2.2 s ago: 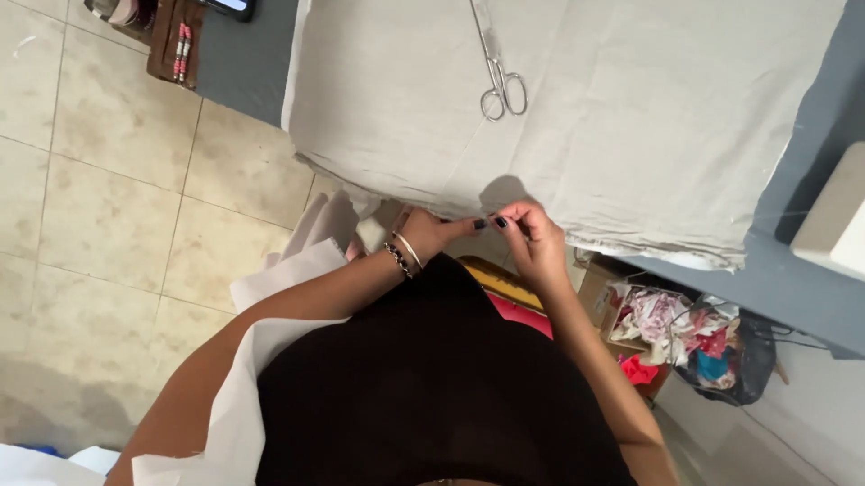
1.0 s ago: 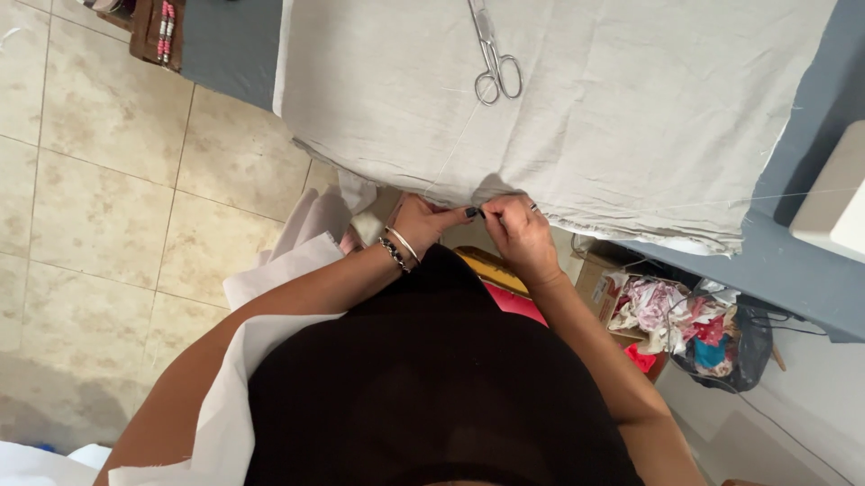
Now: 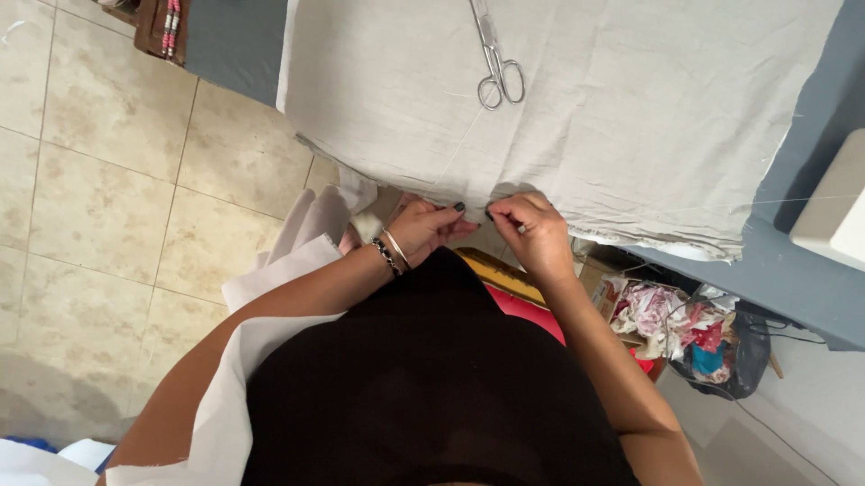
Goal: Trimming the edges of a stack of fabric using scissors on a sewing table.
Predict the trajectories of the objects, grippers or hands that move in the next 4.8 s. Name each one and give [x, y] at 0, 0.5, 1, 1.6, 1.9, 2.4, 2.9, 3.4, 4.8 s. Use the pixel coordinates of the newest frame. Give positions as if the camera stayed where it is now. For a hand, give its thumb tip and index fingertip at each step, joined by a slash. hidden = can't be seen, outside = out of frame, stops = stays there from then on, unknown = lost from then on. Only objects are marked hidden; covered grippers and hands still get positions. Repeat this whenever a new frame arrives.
stack of light grey fabric: [561, 78] [561, 76] [540, 77] [556, 62] [556, 65] [602, 73] [632, 65] [582, 37] [560, 15]
left hand: [467, 211]/[468, 209] [462, 211]/[462, 205] [443, 193]/[437, 185] [319, 140]/[305, 140] [278, 155]/[262, 142] [346, 142]/[339, 109] [378, 127]/[352, 71] [363, 125]/[375, 60] [345, 132]/[355, 68]
right hand: [492, 212]/[492, 211] [492, 222]/[500, 202] [557, 250]/[553, 242] [659, 187]/[670, 172] [734, 106]/[776, 82] [820, 66]/[851, 67] [372, 27]/outside outside outside

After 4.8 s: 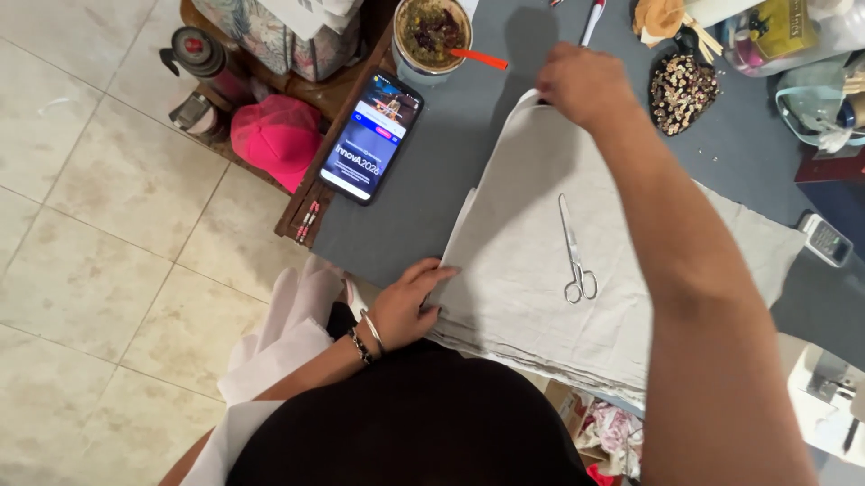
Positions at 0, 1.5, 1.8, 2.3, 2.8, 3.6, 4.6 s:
steel scissors: [573, 254] [586, 260] [584, 259] [574, 268] [432, 403] [408, 351] [405, 353]
stack of light grey fabric: [608, 270] [681, 300] [659, 308] [625, 304] [607, 295] [602, 306] [601, 299]
left hand: [434, 313]/[452, 271] [425, 325]/[420, 324] [416, 328]/[417, 325] [411, 319]/[412, 318] [408, 328]/[411, 317] stops
right hand: [548, 93]/[550, 90] [593, 297]/[600, 280] [584, 297]/[594, 279] [576, 306]/[587, 288] [414, 457]/[423, 430] [378, 389]/[390, 374] [372, 382]/[383, 380]

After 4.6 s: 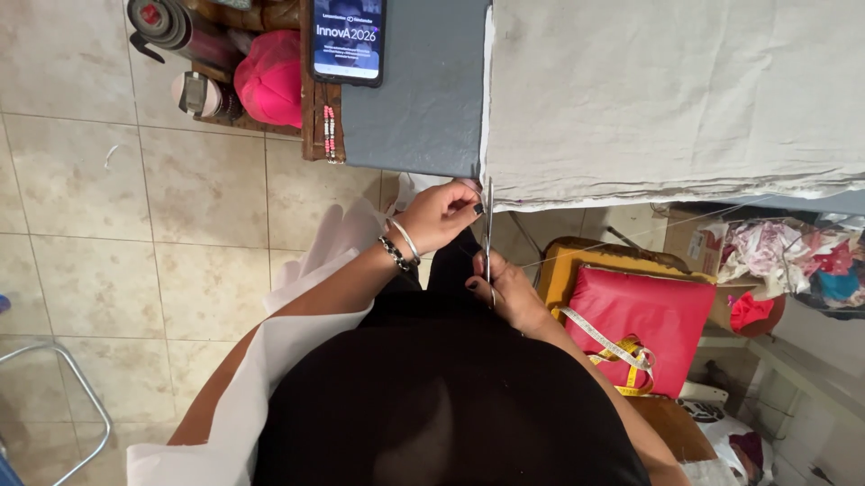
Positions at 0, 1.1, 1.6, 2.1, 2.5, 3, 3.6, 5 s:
steel scissors: [488, 239] [488, 226] [489, 224] [488, 211] [492, 200] [496, 191] [496, 172] [493, 116]
stack of light grey fabric: [723, 32] [721, 35] [726, 27] [731, 18] [743, 23] stops
thin white fabric strip: hidden hidden hidden [483, 188] [484, 181] [485, 172] stops
right hand: [466, 279]/[477, 273] [464, 265]/[476, 264] [464, 265]/[476, 269] [465, 251]/[474, 258] [473, 238]/[479, 250] [476, 223]/[484, 241] [473, 198]/[487, 227] [474, 145]/[490, 186]

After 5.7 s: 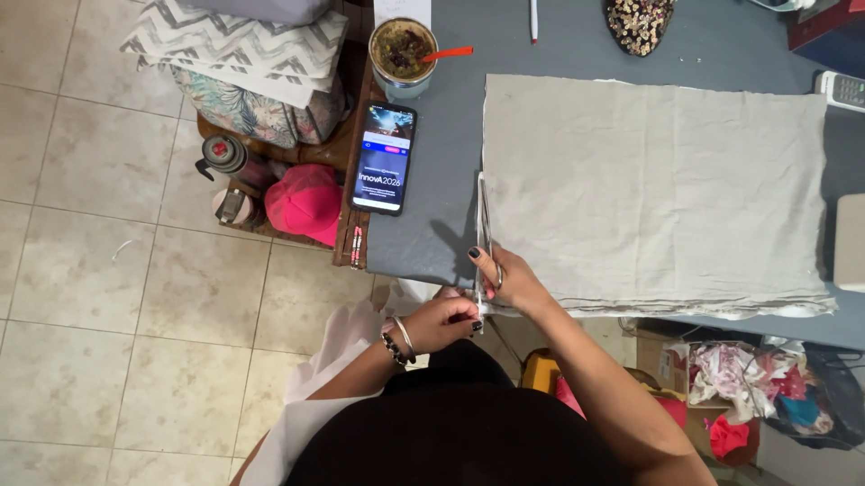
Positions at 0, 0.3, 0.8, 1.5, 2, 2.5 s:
steel scissors: [487, 231] [486, 219] [486, 216] [520, 289] [548, 179] [567, 16]
thin white fabric strip: [478, 270] [479, 272] [481, 278] [490, 368] [522, 238] [520, 230]
left hand: [477, 325]/[479, 319] [478, 327]/[481, 322] [479, 330]/[481, 324] [487, 374]/[488, 370] [522, 242]/[519, 237] [526, 236]/[517, 233]
right hand: [471, 248]/[484, 282] [475, 235]/[485, 269] [475, 231]/[486, 262] [513, 322]/[515, 311] [546, 198]/[540, 180] [583, 64]/[582, 38]

